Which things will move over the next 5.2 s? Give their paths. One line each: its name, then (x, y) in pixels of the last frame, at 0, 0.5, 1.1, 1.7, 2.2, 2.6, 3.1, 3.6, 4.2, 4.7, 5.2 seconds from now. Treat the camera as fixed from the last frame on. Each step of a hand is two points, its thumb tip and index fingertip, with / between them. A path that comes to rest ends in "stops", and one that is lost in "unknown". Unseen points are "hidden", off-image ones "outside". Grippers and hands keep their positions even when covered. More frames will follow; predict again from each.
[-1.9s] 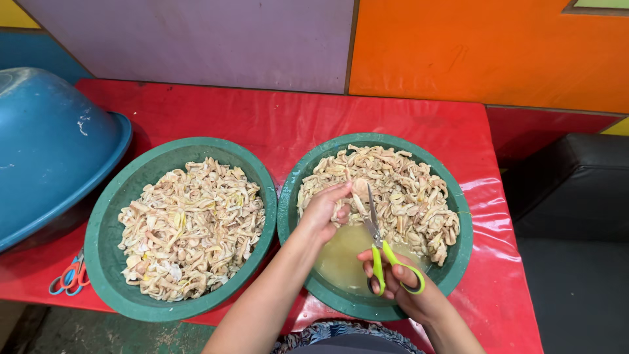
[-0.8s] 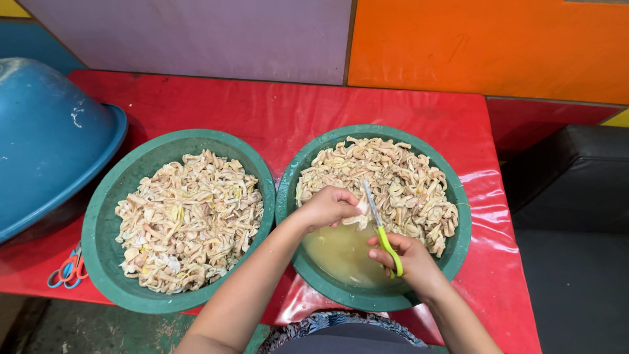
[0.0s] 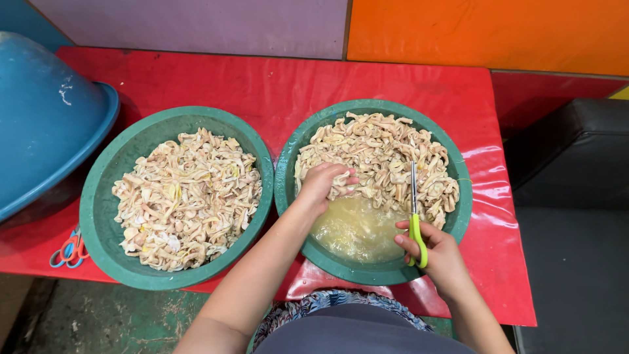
green-handled scissors: (415, 216) (410, 218) (382, 227) (381, 207) (380, 218) (382, 219) (381, 219) (376, 212) (373, 204) (389, 211) (408, 223)
handful of pale intestine pieces: (341, 185) (362, 228) (342, 173) (357, 194) (347, 181) (350, 181) (348, 180) (348, 180) (348, 177) (345, 187) (358, 224)
left hand: (345, 165)/(346, 168) (355, 228)/(352, 227) (353, 162)/(359, 157) (373, 177)/(377, 177) (355, 159)/(358, 162) (352, 164)/(355, 169) (350, 160)/(353, 166) (352, 165)/(354, 169) (348, 154)/(358, 163) (351, 180)/(353, 179) (368, 219)/(360, 222)
right hand: (397, 240)/(397, 228) (393, 242)/(393, 229) (383, 257)/(366, 240) (388, 232)/(366, 221) (395, 245)/(364, 232) (395, 249)/(364, 231) (395, 248)/(364, 230) (386, 248)/(358, 223) (368, 234)/(361, 224) (385, 235)/(375, 227) (401, 247)/(392, 236)

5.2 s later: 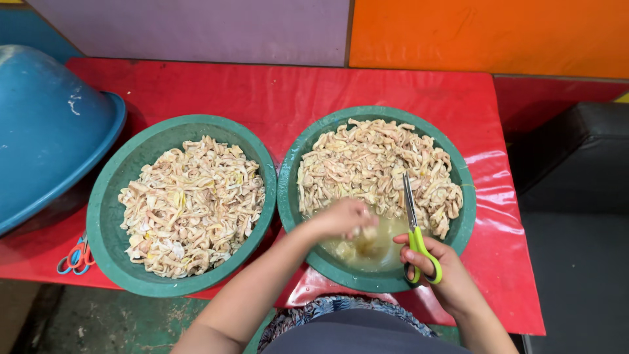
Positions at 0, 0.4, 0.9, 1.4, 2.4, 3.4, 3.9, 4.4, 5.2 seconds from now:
green-handled scissors: (414, 229) (418, 228) (413, 231) (389, 235) (403, 240) (408, 217) (400, 232) (378, 238) (373, 227)
handful of pale intestine pieces: (363, 229) (349, 213) (349, 209) (350, 198) (348, 199) (326, 219) (340, 195) (343, 199) (342, 201)
left hand: (374, 224)/(365, 227) (369, 205)/(357, 202) (363, 211)/(359, 213) (357, 197)/(353, 199) (361, 190)/(354, 198) (352, 223)/(345, 225) (351, 177)/(359, 181) stops
right hand: (406, 253)/(397, 241) (408, 252)/(400, 240) (401, 256)/(394, 246) (380, 268)/(377, 251) (398, 278)/(401, 245) (447, 226)/(411, 195) (395, 268)/(392, 244) (375, 271)/(364, 255) (378, 254)/(357, 243)

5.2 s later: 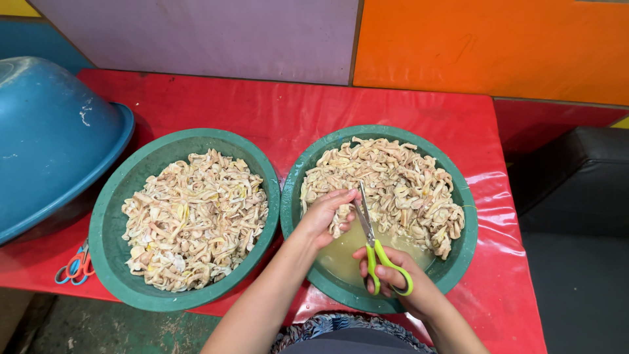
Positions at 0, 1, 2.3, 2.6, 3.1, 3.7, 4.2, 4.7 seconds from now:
green-handled scissors: (372, 242) (377, 244) (381, 244) (384, 244) (380, 233) (397, 252) (401, 239) (370, 247)
handful of pale intestine pieces: (342, 215) (345, 212) (348, 208) (351, 209) (353, 212) (308, 195) hidden hidden
left hand: (353, 192)/(358, 197) (360, 197)/(361, 200) (351, 187)/(356, 191) (357, 188)/(361, 192) (360, 194)/(365, 195) (317, 195)/(315, 192) (229, 194)/(216, 184) (365, 216)/(371, 225)
right hand: (377, 269)/(357, 257) (381, 273)/(362, 257) (403, 271)/(364, 259) (405, 278)/(365, 263) (371, 262)/(369, 255) (389, 281)/(379, 267) (392, 273)/(393, 248) (373, 288)/(376, 258)

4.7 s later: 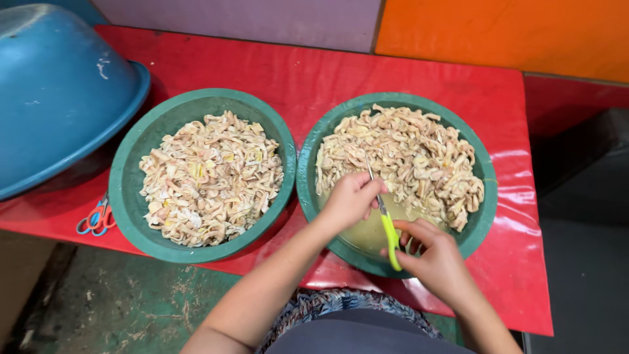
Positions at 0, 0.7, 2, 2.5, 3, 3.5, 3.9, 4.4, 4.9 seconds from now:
green-handled scissors: (384, 215) (437, 223) (395, 210) (397, 213) (396, 211) (429, 209) (435, 209) (432, 208) (420, 218)
small bunch of pale intestine strips: hidden hidden (377, 177) (371, 175) (374, 177) hidden hidden hidden (375, 190)
left hand: (382, 184)/(386, 195) (385, 248)/(381, 248) (378, 177)/(384, 180) (370, 177)/(369, 171) (376, 185)/(375, 186) (343, 196)/(341, 197) (386, 201)/(385, 203) (387, 244)/(379, 238) (380, 186)/(390, 189)
right hand: (385, 255)/(390, 226) (438, 254)/(429, 240) (407, 238)/(384, 228) (407, 243)/(392, 231) (402, 243)/(391, 230) (445, 233)/(418, 232) (447, 236)/(422, 231) (442, 234)/(419, 228) (430, 247)/(407, 239)

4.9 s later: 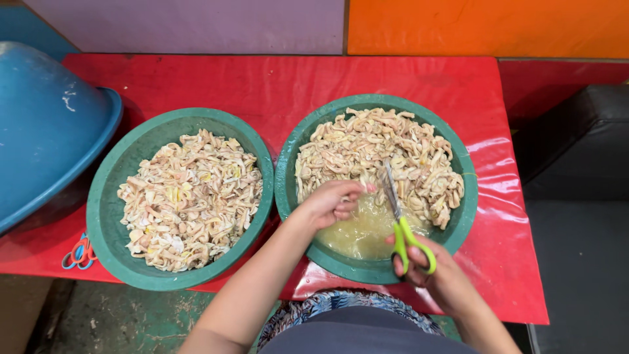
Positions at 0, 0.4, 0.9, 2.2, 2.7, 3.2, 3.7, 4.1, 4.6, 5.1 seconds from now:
green-handled scissors: (399, 219) (375, 226) (374, 227) (374, 218) (377, 218) (379, 216) (379, 215) (371, 206) (373, 210) (407, 202)
small bunch of pale intestine strips: (356, 194) (345, 183) (345, 181) (352, 175) (356, 170) (354, 167) (355, 167) (359, 160) (359, 170) hidden
left hand: (360, 189)/(371, 191) (344, 173)/(355, 174) (341, 172)/(353, 173) (350, 175)/(349, 186) (355, 165)/(365, 173) (348, 151)/(348, 164) (350, 147)/(355, 157) (356, 161)/(366, 166) (357, 165)/(360, 161) (335, 186)/(331, 187)
right hand: (410, 248)/(389, 241) (394, 254)/(368, 250) (395, 255)/(366, 249) (390, 248)/(367, 241) (398, 251)/(367, 240) (401, 246)/(368, 238) (403, 252)/(367, 238) (376, 239)/(361, 227) (386, 238)/(365, 236) (413, 229)/(396, 227)

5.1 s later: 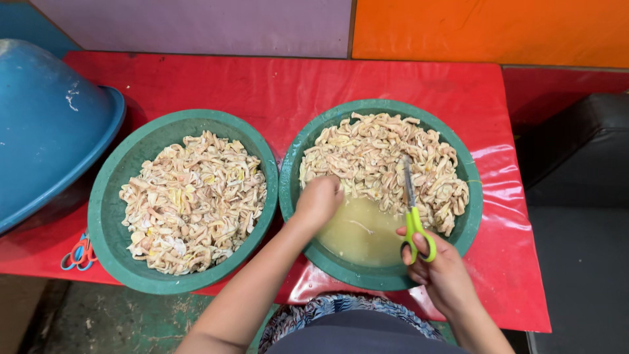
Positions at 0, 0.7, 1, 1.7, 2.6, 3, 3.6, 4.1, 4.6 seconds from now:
green-handled scissors: (412, 209) (424, 225) (421, 227) (419, 225) (385, 241) (389, 237) (381, 246) (376, 214) (375, 226)
left hand: (339, 192)/(334, 193) (374, 206)/(373, 204) (393, 224)/(387, 230) (350, 249)/(348, 241) (358, 194)/(357, 184) (359, 198)/(368, 201) (354, 186)/(358, 178) (362, 187)/(366, 184) (362, 183)/(368, 188)
right hand: (419, 236)/(401, 233) (427, 254)/(409, 247) (424, 254)/(406, 248) (420, 252)/(404, 247) (389, 279)/(383, 263) (389, 275)/(385, 258) (396, 277)/(373, 269) (400, 234)/(363, 235) (386, 254)/(368, 243)

